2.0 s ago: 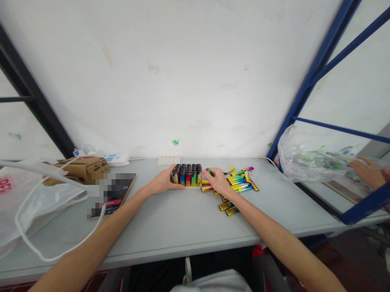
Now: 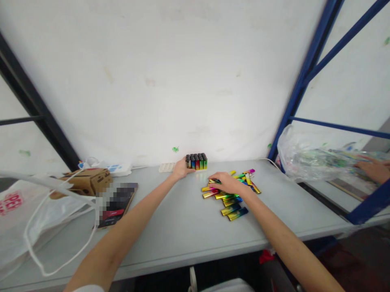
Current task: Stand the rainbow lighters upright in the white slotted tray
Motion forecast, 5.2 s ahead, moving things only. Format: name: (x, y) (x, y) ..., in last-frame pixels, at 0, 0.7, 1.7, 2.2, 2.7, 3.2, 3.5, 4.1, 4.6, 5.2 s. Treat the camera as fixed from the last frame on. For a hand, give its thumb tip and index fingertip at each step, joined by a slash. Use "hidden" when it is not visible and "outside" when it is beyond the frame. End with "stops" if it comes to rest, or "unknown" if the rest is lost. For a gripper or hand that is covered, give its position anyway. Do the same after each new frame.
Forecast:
white slotted tray: (167, 168) (181, 176) (197, 186) (198, 187) (195, 189) (194, 189) (193, 190) (198, 188) stops
magenta and gold lighter: (209, 189) (212, 175) (213, 171) (208, 172) (194, 176) (191, 177) (190, 178) stops
left hand: (195, 170)/(191, 159) (176, 188)/(177, 185) (191, 197)/(189, 180) (191, 198)/(189, 184) (194, 198)/(193, 182) (195, 199)/(194, 182) (195, 198)/(194, 182) (194, 197)/(193, 181) (193, 194)/(191, 180) (197, 195)/(193, 182)
right hand: (209, 185)/(207, 181) (211, 176)/(210, 174) (206, 169)/(213, 178) (204, 172)/(206, 177) (192, 179)/(195, 180) (191, 178)/(195, 181) (190, 181)/(194, 181) (218, 191)/(220, 189) (215, 176)/(213, 175) (207, 170)/(206, 176)

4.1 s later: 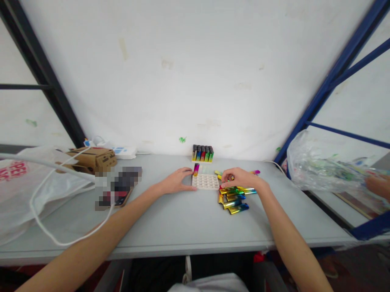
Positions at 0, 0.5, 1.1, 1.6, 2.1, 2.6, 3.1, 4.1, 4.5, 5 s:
green and gold lighter: (220, 175) (221, 170) (217, 170) (219, 171) (209, 175) (203, 174) (196, 169) stops
red and gold lighter: (221, 195) (221, 195) (221, 195) (221, 195) (221, 195) (221, 195) (221, 195) (211, 173) stops
right hand: (221, 187)/(223, 185) (220, 172)/(218, 171) (213, 164)/(211, 170) (212, 167)/(218, 176) (206, 171)/(210, 178) (200, 175)/(200, 175) (200, 174)/(205, 178) (215, 177)/(212, 179) (209, 167)/(206, 174) (209, 164)/(209, 178)

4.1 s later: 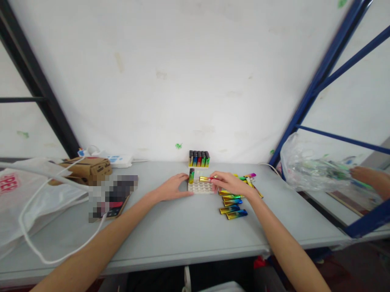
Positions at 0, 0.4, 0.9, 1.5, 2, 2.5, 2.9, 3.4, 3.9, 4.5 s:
red and gold lighter: (207, 179) (207, 183) (208, 181) (209, 177) (197, 177) (194, 181) (192, 179) stops
right hand: (212, 182)/(209, 185) (206, 173)/(203, 180) (206, 170)/(206, 184) (210, 168)/(203, 177) (196, 177)/(197, 180) (192, 180)/(197, 180) (218, 178)/(219, 178) (217, 169)/(218, 168) (211, 169)/(209, 174) (211, 169)/(214, 181)

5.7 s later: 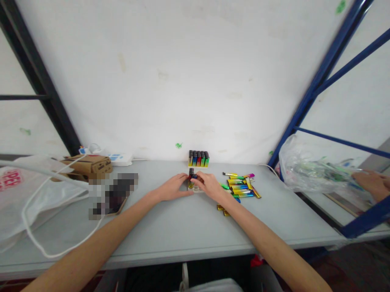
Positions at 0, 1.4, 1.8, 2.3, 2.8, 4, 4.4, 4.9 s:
silver and gold lighter: (230, 174) (226, 171) (211, 174) (207, 170) (210, 170) (195, 181) (194, 182) (192, 183)
right hand: (191, 179)/(192, 180) (222, 170)/(222, 169) (211, 162)/(211, 164) (205, 168)/(203, 166) (203, 168)/(211, 178) (194, 182)/(196, 185) (192, 183)/(193, 183) (191, 183)/(193, 183)

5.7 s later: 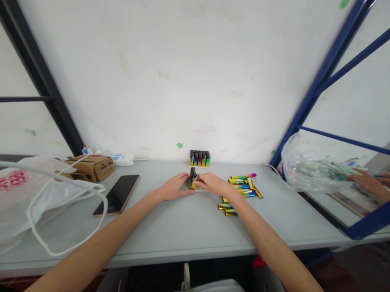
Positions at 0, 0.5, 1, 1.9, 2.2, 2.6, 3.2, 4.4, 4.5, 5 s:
green and gold lighter: hidden hidden (221, 183) (213, 174) (213, 174) (209, 173) (200, 177) stops
green and gold lighter: (238, 178) (238, 178) (238, 178) (238, 178) (238, 178) (238, 178) (238, 178) (230, 168) (225, 165) (211, 174)
right hand: (194, 184)/(197, 186) (193, 190)/(197, 192) (226, 187)/(227, 185) (208, 167)/(207, 171) (206, 171)/(213, 180) (204, 172)/(204, 175) (200, 178)/(201, 180) (229, 171)/(229, 168) (225, 166)/(225, 164) (208, 167)/(204, 174)

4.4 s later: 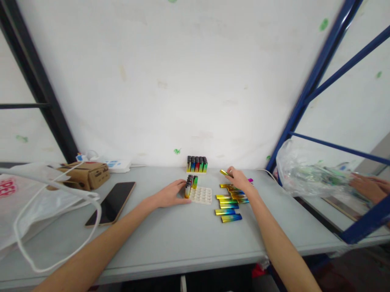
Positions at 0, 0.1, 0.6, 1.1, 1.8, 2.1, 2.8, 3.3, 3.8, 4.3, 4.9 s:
green and gold lighter: (227, 174) (222, 171) (208, 180) (210, 181) (199, 185) (197, 183) (194, 185) stops
silver and gold lighter: hidden hidden hidden hidden hidden hidden hidden (225, 182) (225, 187) (214, 180) (208, 179)
right hand: (226, 176)/(226, 174) (222, 172)/(222, 170) (205, 173)/(201, 180) (202, 177)/(209, 188) (196, 184)/(202, 190) (197, 182)/(200, 188) (213, 179)/(212, 181) (227, 181)/(226, 180) (223, 187)/(223, 183) (213, 179)/(211, 170) (203, 176)/(203, 182)

